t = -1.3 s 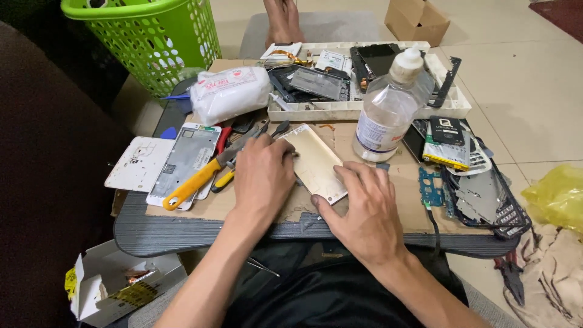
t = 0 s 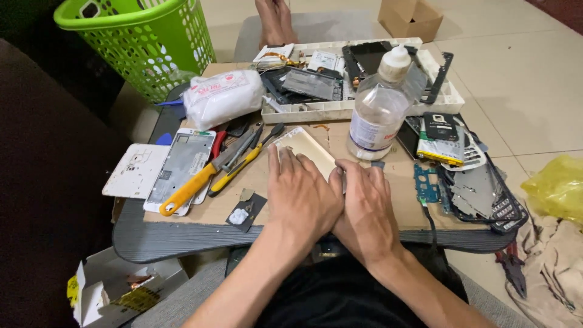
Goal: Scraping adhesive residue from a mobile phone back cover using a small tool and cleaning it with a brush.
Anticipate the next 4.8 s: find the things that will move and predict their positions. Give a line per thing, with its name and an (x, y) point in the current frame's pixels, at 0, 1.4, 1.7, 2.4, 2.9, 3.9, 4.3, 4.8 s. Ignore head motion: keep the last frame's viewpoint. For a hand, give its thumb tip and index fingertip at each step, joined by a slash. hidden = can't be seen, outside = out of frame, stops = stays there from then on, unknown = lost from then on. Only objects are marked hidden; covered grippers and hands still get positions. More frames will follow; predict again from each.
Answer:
gold phone back cover: (311, 159) (326, 165) (326, 163) (307, 150) (320, 166) (313, 156) (313, 152) (315, 158)
left hand: (339, 172)/(298, 158) (322, 163)/(309, 149) (321, 161)/(310, 151) (334, 185)/(333, 171) (296, 162)/(302, 159) (314, 173)/(323, 168) (338, 195)/(327, 170) (305, 178)/(308, 172)
right hand: (330, 193)/(334, 161) (319, 206)/(337, 167) (319, 204)/(336, 166) (322, 210)/(338, 164) (314, 201)/(345, 164) (320, 211)/(343, 169) (323, 201)/(347, 164) (315, 202)/(349, 165)

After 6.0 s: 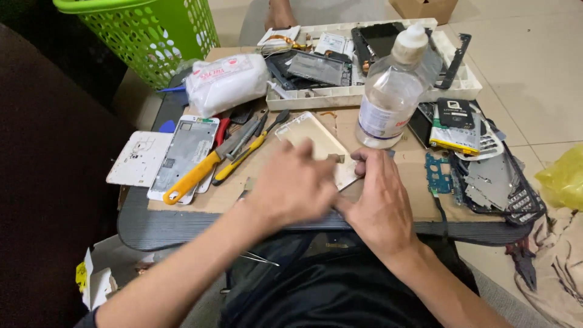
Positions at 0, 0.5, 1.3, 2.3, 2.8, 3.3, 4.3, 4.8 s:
gold phone back cover: (318, 149) (319, 143) (317, 139) (318, 137) (325, 149) (327, 150) (316, 134) (323, 150)
small flat scraper piece: (338, 159) (344, 160) (346, 159) hidden hidden hidden hidden (310, 131)
left hand: (330, 184)/(323, 177) (340, 185)/(332, 187) (349, 180)/(339, 179) (349, 176)/(333, 181) (310, 140)/(297, 144) (313, 142)/(302, 147) (337, 168)/(327, 168) (305, 136)/(289, 147)
right hand: (321, 194)/(352, 157) (338, 197)/(352, 159) (335, 191)/(356, 176) (341, 190)/(358, 178) (322, 193)/(355, 175) stops

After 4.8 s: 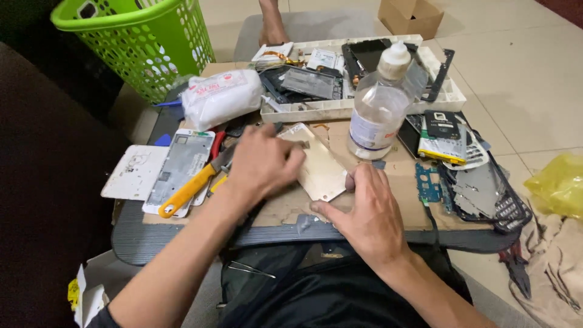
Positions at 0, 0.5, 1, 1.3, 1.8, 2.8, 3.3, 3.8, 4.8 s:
small flat scraper piece: (304, 145) (307, 158) (321, 170) (316, 167) (307, 164) (303, 162) (304, 165) (301, 163) (295, 160)
left hand: (300, 151)/(284, 161) (304, 172)/(293, 175) (318, 188)/(308, 192) (310, 185)/(301, 187) (305, 189)/(290, 193) (304, 187)/(290, 188) (308, 188)/(292, 190) (315, 194)/(298, 196) (282, 168)/(282, 161)
right hand: (318, 207)/(348, 187) (316, 206)/(350, 186) (317, 196)/(348, 186) (318, 200)/(349, 186) (316, 204)/(346, 188) (318, 203)/(345, 188) (317, 204)/(344, 187) (315, 203)/(343, 186) (309, 203)/(337, 148)

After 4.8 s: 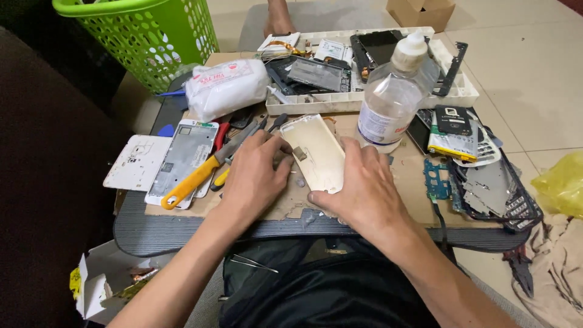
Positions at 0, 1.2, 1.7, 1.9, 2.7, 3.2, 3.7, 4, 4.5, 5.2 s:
gold phone back cover: (315, 153) (320, 152) (321, 148) (321, 152) (320, 146) (319, 148) (321, 152) (326, 150) (327, 163) (325, 164)
left hand: (287, 161)/(286, 154) (306, 157)/(302, 157) (302, 160)/(305, 161) (297, 152)/(301, 153) (299, 154)/(305, 156) (303, 159)/(305, 163) (296, 147)/(302, 150) (298, 137)/(302, 144) (295, 159)/(295, 156) (302, 171)/(299, 169)
right hand: (313, 196)/(343, 141) (309, 199)/(343, 148) (310, 196)/(346, 147) (307, 199)/(346, 149) (310, 194)/(347, 145) (310, 195)/(346, 148) (309, 197)/(347, 150) (313, 197)/(351, 151) (336, 207)/(361, 148) (322, 191)/(346, 150)

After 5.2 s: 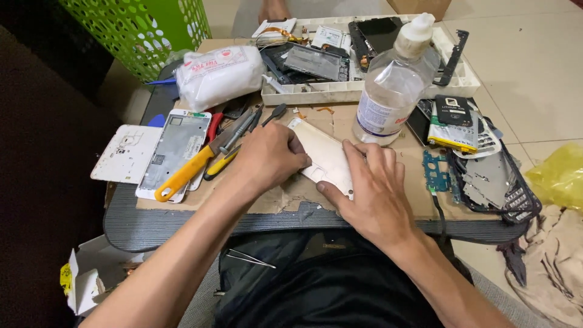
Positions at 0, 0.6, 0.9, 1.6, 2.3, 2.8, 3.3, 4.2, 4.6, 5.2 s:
yellow-handled knife: (200, 159) (200, 159) (200, 159) (200, 159) (200, 159) (200, 159) (175, 181) (199, 176) (211, 173) (214, 170)
left hand: (301, 164)/(297, 162) (299, 158)/(294, 157) (296, 161)/(294, 158) (296, 153)/(293, 151) (301, 159)/(301, 156) (259, 121)/(257, 121) (246, 132)/(232, 126) (238, 121)/(237, 117) (289, 154)/(282, 152) (297, 150)/(279, 154)
right hand: (322, 184)/(346, 142) (323, 184)/(346, 143) (324, 185)/(346, 142) (322, 183)/(347, 140) (321, 183)/(347, 140) (322, 177)/(357, 139) stops

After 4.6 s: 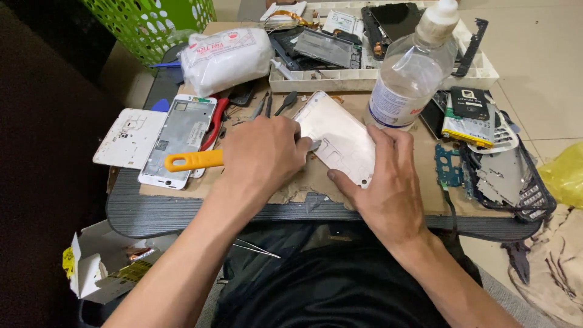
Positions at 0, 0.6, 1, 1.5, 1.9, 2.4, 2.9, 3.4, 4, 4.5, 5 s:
yellow-handled knife: (219, 158) (221, 155) (222, 159) (224, 160) (227, 176) (221, 166) (166, 162) (189, 158) (215, 154) stops
yellow and black toothbrush: (282, 108) (282, 108) (282, 108) (282, 108) (282, 108) (282, 108) (282, 108) (282, 108) (274, 115) (319, 111) (299, 137)
left hand: (298, 141)/(291, 139) (306, 137)/(288, 141) (310, 140)/(288, 143) (314, 141)/(292, 145) (311, 144)/(297, 153) (309, 141)/(289, 145) (223, 113)/(218, 111) (232, 109)/(225, 110) (265, 109)/(253, 101) (302, 136)/(295, 132) (289, 153)/(282, 154)
right hand: (332, 173)/(370, 126) (335, 174)/(372, 124) (336, 173)/(371, 123) (335, 172)/(373, 122) (335, 172)/(374, 123) (336, 170)/(374, 124) (336, 168)/(373, 127) (340, 165)/(370, 126) (327, 175)/(380, 129) (341, 175)/(389, 126) (342, 174)/(392, 123)

